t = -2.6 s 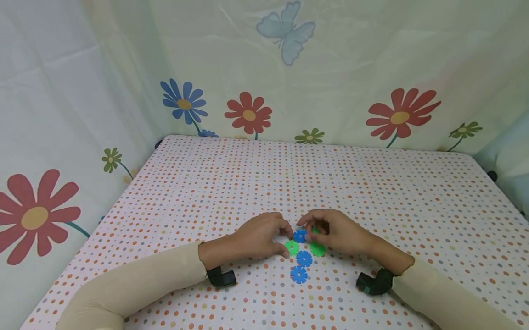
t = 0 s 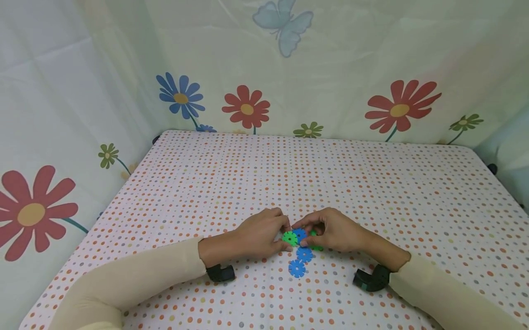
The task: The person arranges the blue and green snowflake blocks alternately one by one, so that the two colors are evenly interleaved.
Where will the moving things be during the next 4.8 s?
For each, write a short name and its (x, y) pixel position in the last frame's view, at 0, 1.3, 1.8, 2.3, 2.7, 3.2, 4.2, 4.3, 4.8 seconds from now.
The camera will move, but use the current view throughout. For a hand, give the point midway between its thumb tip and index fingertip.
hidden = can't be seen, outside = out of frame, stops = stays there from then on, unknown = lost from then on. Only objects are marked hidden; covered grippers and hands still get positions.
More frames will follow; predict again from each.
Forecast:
green snowflake block: (290, 238) (289, 227) (292, 232) (294, 232) (294, 231) (292, 233) (263, 196) (261, 194) (251, 182)
blue snowflake block: (300, 236) (299, 236) (300, 234) (301, 232) (301, 230) (301, 231) (297, 205) (294, 200) (278, 178)
left hand: (301, 242) (305, 227) (306, 230) (306, 231) (307, 233) (306, 235) (276, 197) (273, 194) (265, 183)
right hand: (308, 237) (308, 236) (307, 235) (307, 235) (307, 234) (307, 235) (309, 205) (306, 200) (289, 177)

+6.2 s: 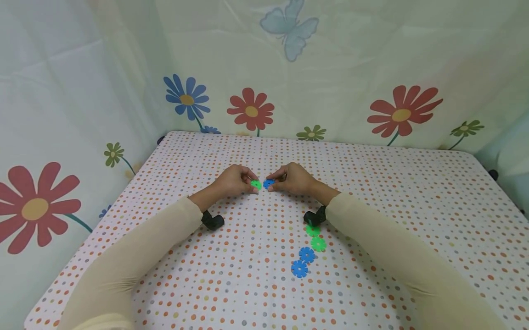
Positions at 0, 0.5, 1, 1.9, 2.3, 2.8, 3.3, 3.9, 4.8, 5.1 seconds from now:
left hand: (269, 186) (269, 187) (269, 186) (268, 186) (269, 186) (269, 186) (274, 179) (283, 184) stops
right hand: (279, 184) (279, 185) (278, 186) (280, 186) (280, 182) (296, 189) (326, 217) (325, 224) (322, 231) (324, 231)

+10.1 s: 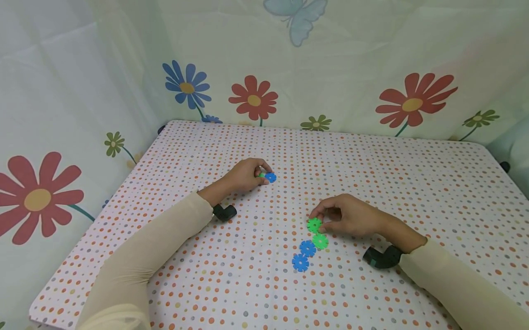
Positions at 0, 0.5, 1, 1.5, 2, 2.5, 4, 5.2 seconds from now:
green snowflake block: (314, 225) (314, 221) (312, 197) (297, 179) (287, 177) (285, 177) (282, 178) (281, 178)
right hand: (326, 226) (327, 220) (327, 196) (311, 177) (301, 174) (298, 175) (294, 177) (294, 176)

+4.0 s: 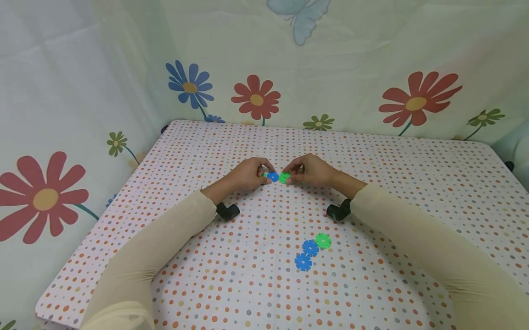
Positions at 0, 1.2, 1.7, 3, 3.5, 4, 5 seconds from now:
right hand: (297, 177) (297, 176) (296, 177) (297, 177) (297, 177) (296, 177) (307, 193)

